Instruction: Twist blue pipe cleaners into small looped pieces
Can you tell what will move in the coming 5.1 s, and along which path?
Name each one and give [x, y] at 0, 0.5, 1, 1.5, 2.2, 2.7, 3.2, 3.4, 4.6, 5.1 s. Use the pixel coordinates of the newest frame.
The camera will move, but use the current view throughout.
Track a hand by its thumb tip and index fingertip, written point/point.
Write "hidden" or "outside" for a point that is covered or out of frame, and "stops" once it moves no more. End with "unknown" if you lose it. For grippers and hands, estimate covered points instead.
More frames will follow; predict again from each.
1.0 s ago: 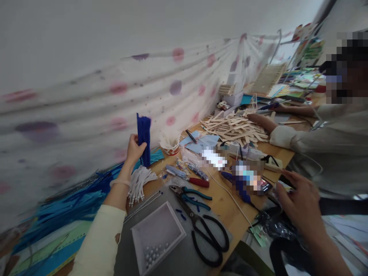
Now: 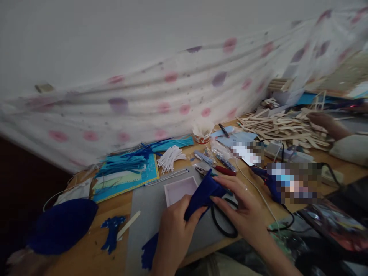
dark blue pipe cleaner bundle: [181, 219] [191, 211] [192, 209] [189, 209] [188, 207] [187, 206] [186, 210] [185, 209] [161, 219] [157, 221]
left hand: [203, 206]/[199, 210] [205, 199]/[202, 204] [204, 200]/[201, 203] [199, 202]/[195, 203] [195, 204]/[191, 205] [193, 204]/[189, 204] [199, 205]/[193, 201] [199, 207]/[195, 206] [174, 203]/[168, 200] [167, 204]/[164, 204]
right hand: [213, 196]/[212, 180] [212, 194]/[213, 174] [215, 192]/[215, 178] [308, 201]/[301, 195] [314, 201]/[304, 200] [323, 200]/[319, 201] [295, 183]/[295, 181] [213, 186]/[211, 171] [209, 186]/[213, 182] [199, 194]/[201, 198]

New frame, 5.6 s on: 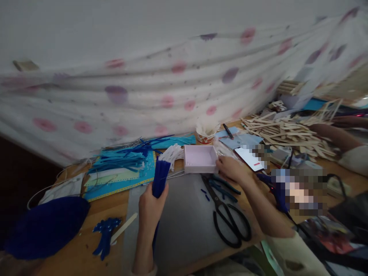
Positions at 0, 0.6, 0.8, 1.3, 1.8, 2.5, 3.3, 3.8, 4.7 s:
dark blue pipe cleaner bundle: [157, 195] [163, 199] [167, 199] [177, 220] [138, 244] [191, 202] [219, 185] [192, 201] [183, 225]
white box of pearl beads: [200, 159] [228, 145] [230, 145] stops
large black scissors: [224, 211] [224, 211] [224, 211] [224, 211] [224, 211] [224, 209] [236, 215] stops
left hand: [166, 184]/[161, 185] [170, 193]/[166, 192] [173, 195]/[169, 194] [188, 208]/[185, 203] [153, 220]/[150, 214] [205, 194]/[201, 190] [229, 187]/[227, 184] [204, 198]/[205, 190] [194, 206]/[190, 207]
right hand: [215, 162]/[217, 165] [237, 151]/[240, 150] [239, 147]/[242, 147] [208, 204]/[203, 183] unknown

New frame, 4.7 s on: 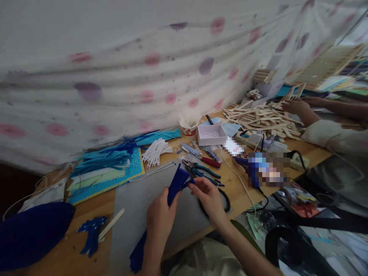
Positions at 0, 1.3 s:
right hand: [189, 185]/[192, 183] [177, 188]/[180, 187]

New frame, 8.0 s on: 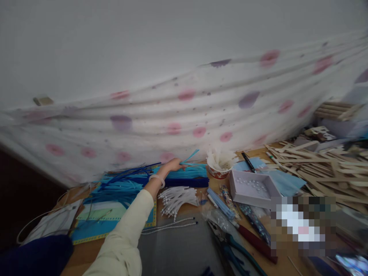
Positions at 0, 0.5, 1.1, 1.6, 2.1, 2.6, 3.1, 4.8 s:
small bunch of light blue pipe cleaners: [183, 162] [161, 139] outside hidden outside outside outside hidden
left hand: [188, 166]/[187, 164] [169, 132]/[171, 131] unknown

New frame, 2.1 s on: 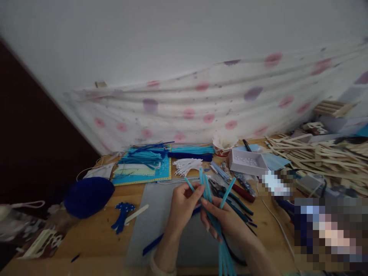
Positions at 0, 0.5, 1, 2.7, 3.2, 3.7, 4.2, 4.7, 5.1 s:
small bunch of light blue pipe cleaners: [217, 225] [214, 218] [207, 206] hidden hidden [253, 178] [236, 207] [232, 215] [274, 193]
thick light blue pipe cleaner bundle: [191, 150] [191, 150] [191, 150] [192, 149] [188, 133] [199, 173] [202, 217] [192, 218] [188, 169]
left hand: [205, 186]/[201, 187] [204, 184]/[203, 187] [207, 180]/[210, 180] [200, 149]/[199, 147] [198, 128]/[197, 126] [211, 162]/[209, 156] [212, 208]/[207, 193] [197, 197]/[197, 190] unknown
right hand: [200, 198]/[205, 223] [197, 196]/[203, 213] [192, 196]/[193, 211] unknown

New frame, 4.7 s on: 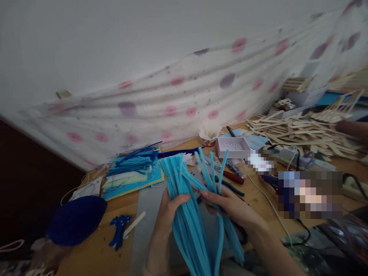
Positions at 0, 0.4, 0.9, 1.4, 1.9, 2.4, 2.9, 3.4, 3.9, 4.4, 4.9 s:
small bunch of light blue pipe cleaners: [221, 203] [255, 174] [255, 159] [226, 174] [226, 205] [223, 207] [219, 210] [219, 209] [218, 212] stops
thick light blue pipe cleaner bundle: [187, 215] [178, 165] [173, 138] [176, 145] stops
right hand: [201, 192]/[206, 198] [258, 160]/[251, 164] [250, 149]/[246, 154] [214, 170]/[211, 173] [209, 195]/[213, 194] [212, 190]/[212, 196] [206, 195]/[210, 206] [207, 194]/[212, 206] [202, 202]/[216, 206] [203, 201]/[209, 206] [203, 199]/[207, 211]

